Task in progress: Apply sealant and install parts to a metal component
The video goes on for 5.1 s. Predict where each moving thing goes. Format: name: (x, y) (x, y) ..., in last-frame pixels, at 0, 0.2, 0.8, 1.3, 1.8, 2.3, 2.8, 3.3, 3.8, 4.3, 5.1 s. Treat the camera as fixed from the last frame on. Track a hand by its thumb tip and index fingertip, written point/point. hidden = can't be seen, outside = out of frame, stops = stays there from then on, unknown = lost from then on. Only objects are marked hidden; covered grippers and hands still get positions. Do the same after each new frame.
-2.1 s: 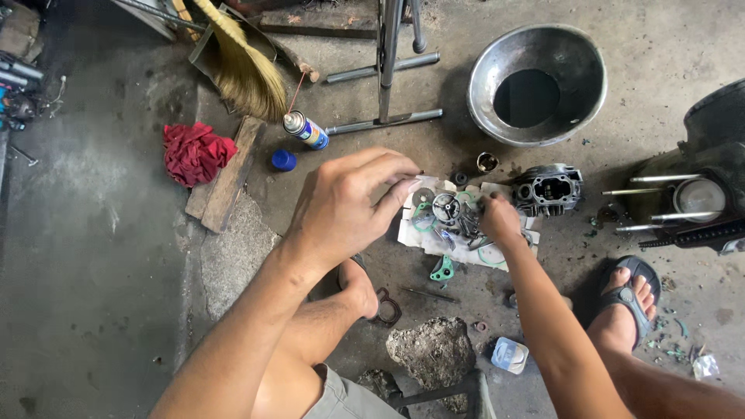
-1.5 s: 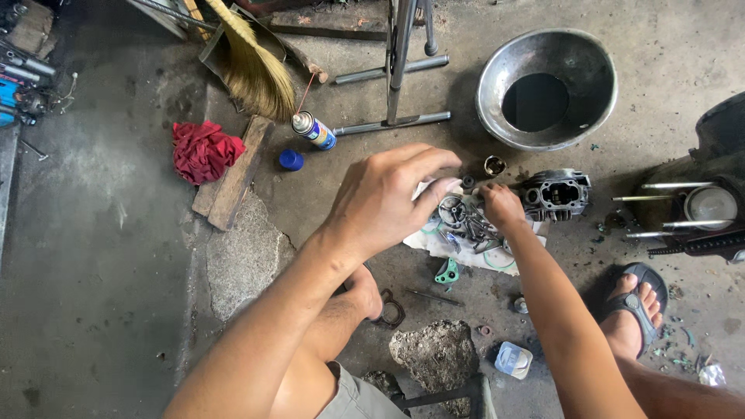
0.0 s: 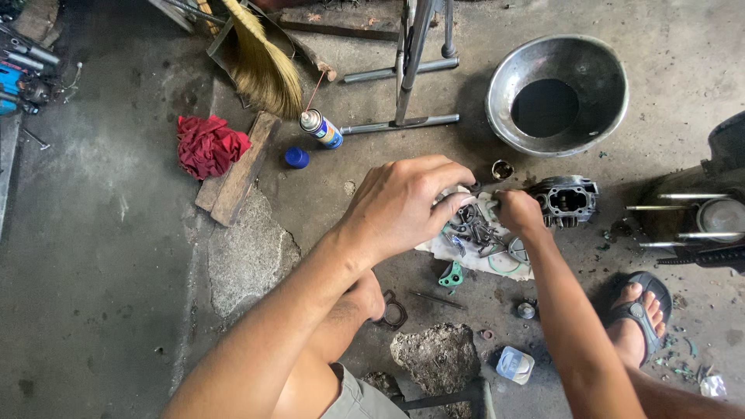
round silver metal cap: hidden hidden (535, 211) (518, 203) (517, 222) (503, 241) (475, 194) (471, 190) (496, 229) (514, 245) (497, 200)
small green gasket ring: hidden (492, 180) (541, 159) (547, 161) (519, 171) (506, 175) (482, 197) (478, 191) (489, 216) (501, 223) (498, 200)
small green gasket ring: hidden (501, 176) (554, 164) (571, 176) (566, 182) (549, 178) (530, 223) (526, 217) (512, 212) (520, 210) (522, 225)
left hand: (461, 193)/(474, 181) (459, 195)/(467, 182) (538, 238)/(531, 196) (513, 219)/(499, 194) (520, 249)/(505, 204) (507, 266)/(508, 210) (483, 223)/(469, 157) (493, 214)/(473, 168) (495, 232)/(497, 206) (508, 248)/(508, 233) (502, 225)/(492, 176)
right hand: (494, 206)/(494, 197) (500, 181)/(501, 179) (553, 169)/(532, 162) (563, 172)/(556, 175) (535, 175)/(530, 185) (524, 177)/(520, 182) (518, 210)/(513, 224) (494, 214)/(503, 213) (498, 214)/(510, 210) (512, 218)/(521, 211) (500, 222)/(516, 224)

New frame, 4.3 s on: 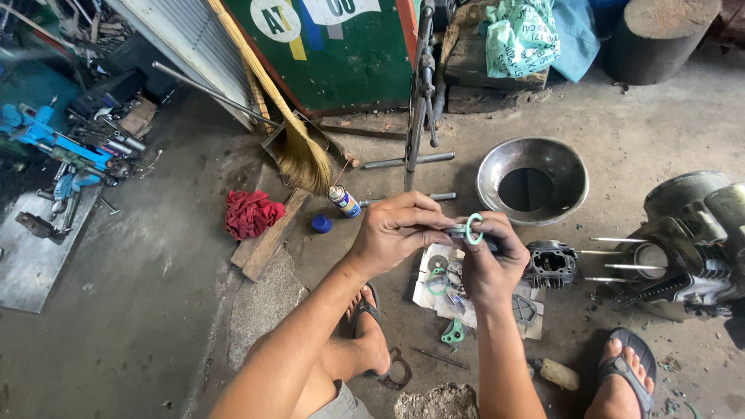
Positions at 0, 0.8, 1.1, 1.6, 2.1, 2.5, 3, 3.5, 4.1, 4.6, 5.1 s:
round silver metal cap: (455, 230) (453, 216) (444, 210) (441, 229) (438, 248) (436, 250) (431, 241) (453, 233) hidden hidden (494, 305)
round silver metal cap: hidden hidden (488, 238) (471, 236) (459, 219) (455, 219) (451, 210) (460, 217) (470, 241) (448, 217) (438, 213)
small green gasket ring: (455, 228) (453, 214) (444, 210) (441, 229) (439, 248) (437, 250) (433, 241) (452, 233) hidden hidden (494, 304)
small green gasket ring: (474, 228) (468, 229) (508, 207) (489, 202) (496, 206) (492, 214) (472, 226) (445, 222) (422, 219) (445, 250) (469, 283)
left hand: (453, 234)/(450, 222) (457, 231)/(450, 201) (446, 213)/(449, 196) (471, 250)/(473, 219) (447, 215)/(467, 232) (443, 215)/(463, 231) (446, 204)/(461, 226) (447, 213)/(452, 209) (471, 240)/(474, 229) (447, 220)/(451, 209) (440, 211)/(444, 194)
right hand: (468, 232)/(475, 230) (455, 228)/(464, 229) (510, 213)/(493, 207) (498, 217)/(480, 202) (494, 214)/(490, 207) (502, 215)/(512, 211) (476, 222)/(475, 216) (462, 226)/(467, 216) (453, 223)/(444, 225) (485, 274)/(493, 272) (454, 323)/(454, 316)

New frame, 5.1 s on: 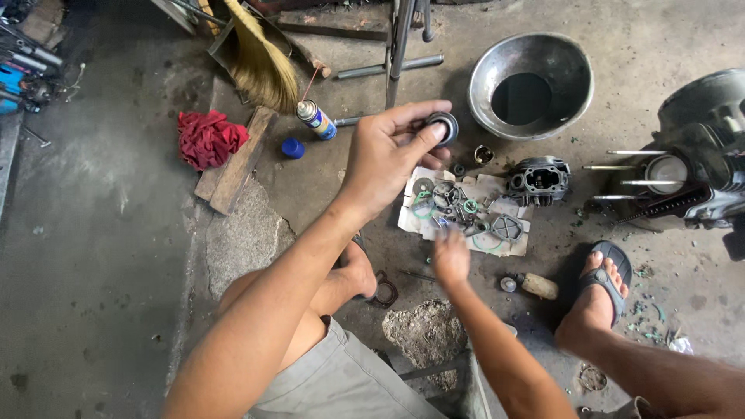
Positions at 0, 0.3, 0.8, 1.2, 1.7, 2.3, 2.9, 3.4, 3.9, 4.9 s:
round silver metal cap: (441, 128) (435, 124) (436, 141) (415, 140) (403, 146) (398, 151) (392, 142) (393, 151) (374, 150) (364, 151)
thin metal scraper tool: (418, 275) (409, 260) (394, 235) (474, 147) (479, 194) (477, 202) (476, 198) (464, 175) (410, 190) (400, 192)
left hand: (445, 126)/(449, 102) (439, 136)/(437, 99) (444, 168)/(443, 119) (425, 173)/(416, 114) (426, 176)/(396, 124) (421, 183)/(383, 137) (413, 170)/(379, 128) (413, 183)/(385, 133) (393, 183)/(362, 138) (387, 178)/(343, 142)
right hand: (441, 246)/(440, 239) (418, 286)/(417, 277) (396, 246)/(400, 236) (453, 153)/(448, 119) (434, 194)/(425, 150) (429, 208)/(420, 162) (424, 196)/(417, 148) (426, 186)/(424, 140) (404, 197)/(397, 160) (399, 200)/(392, 154)

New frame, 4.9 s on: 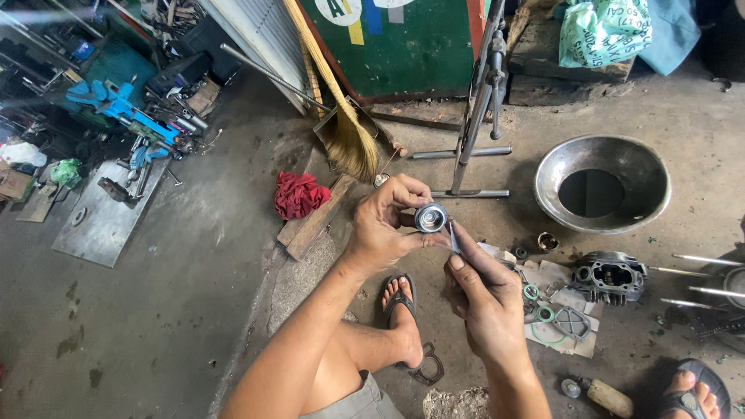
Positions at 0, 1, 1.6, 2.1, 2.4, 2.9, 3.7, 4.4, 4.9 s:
round silver metal cap: (431, 218) (441, 220) (444, 227) (442, 221) (446, 219) (446, 219) (440, 219) (440, 219) (431, 221)
left hand: (447, 241)/(416, 209) (445, 240)/(448, 201) (440, 241)/(453, 208) (436, 227)/(457, 205) (440, 229)/(461, 205) (439, 221)/(453, 200) (439, 210)/(458, 207) (438, 204)/(458, 211) (433, 205)/(450, 215)

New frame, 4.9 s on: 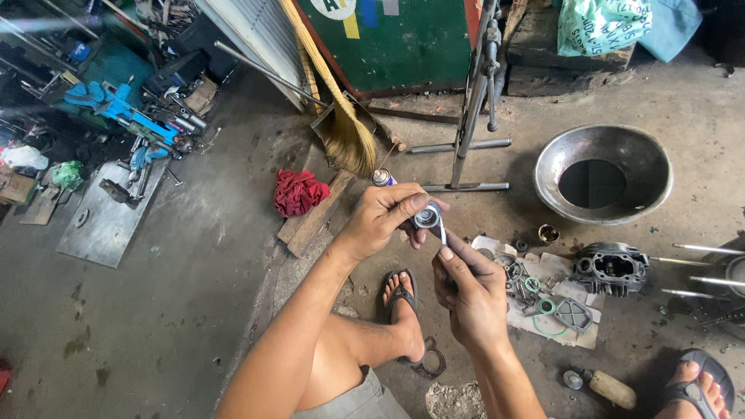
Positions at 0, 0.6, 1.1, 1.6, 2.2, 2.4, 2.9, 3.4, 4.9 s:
round silver metal cap: (426, 215) (423, 211) (404, 191) (414, 196) (418, 194) (420, 195) (417, 193) (412, 196) (408, 200)
thin metal scraper tool: (442, 234) (439, 232) (418, 216) (432, 210) (436, 209) (437, 210) (432, 217) (428, 217) (424, 218)
left hand: (427, 199)/(446, 209) (429, 189)/(442, 203) (399, 158)/(420, 183) (414, 164)/(430, 183) (418, 164)/(428, 182) (421, 165)/(430, 184) (415, 164)/(424, 184) (413, 167)/(419, 188) (408, 170)/(418, 190)
right hand: (445, 251)/(437, 225) (442, 248)/(438, 227) (421, 229)/(411, 202) (437, 216)/(426, 202) (442, 219)/(435, 207) (441, 219)/(435, 209) (433, 223)/(428, 218) (430, 226)/(425, 221) (426, 226)/(421, 220)

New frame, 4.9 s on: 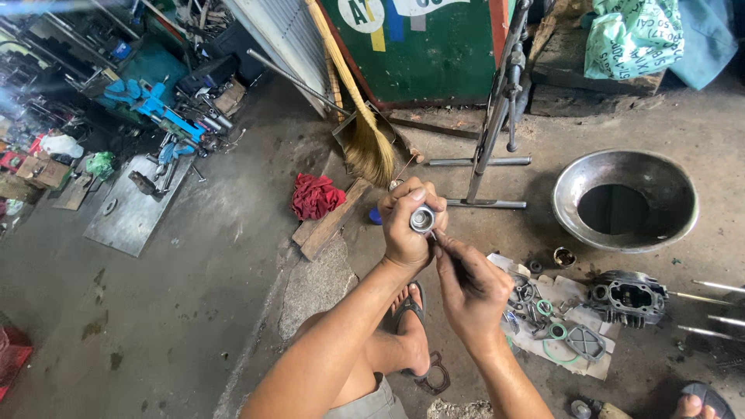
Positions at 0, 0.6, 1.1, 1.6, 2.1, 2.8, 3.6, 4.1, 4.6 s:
round silver metal cap: (421, 219) (419, 219) (427, 221) (424, 219) (427, 220) (431, 219) (429, 219) (437, 212) (477, 186)
thin metal scraper tool: (436, 239) (436, 242) (442, 242) (440, 239) (444, 238) (447, 239) (446, 238) (450, 243) (487, 313)
left hand: (424, 190)/(432, 210) (423, 192)/(432, 212) (430, 192)/(438, 213) (428, 193)/(435, 213) (429, 197)/(438, 216) (433, 192)/(444, 213) (433, 191)/(441, 212) (431, 184)/(450, 201) (463, 173)/(477, 170)
right hand: (438, 247)/(433, 241) (438, 249)/(434, 242) (441, 248)/(437, 244) (441, 247)/(437, 245) (445, 248)/(445, 240) (447, 248)/(445, 245) (446, 246)/(443, 242) (450, 245)/(449, 247) (482, 331)/(480, 335)

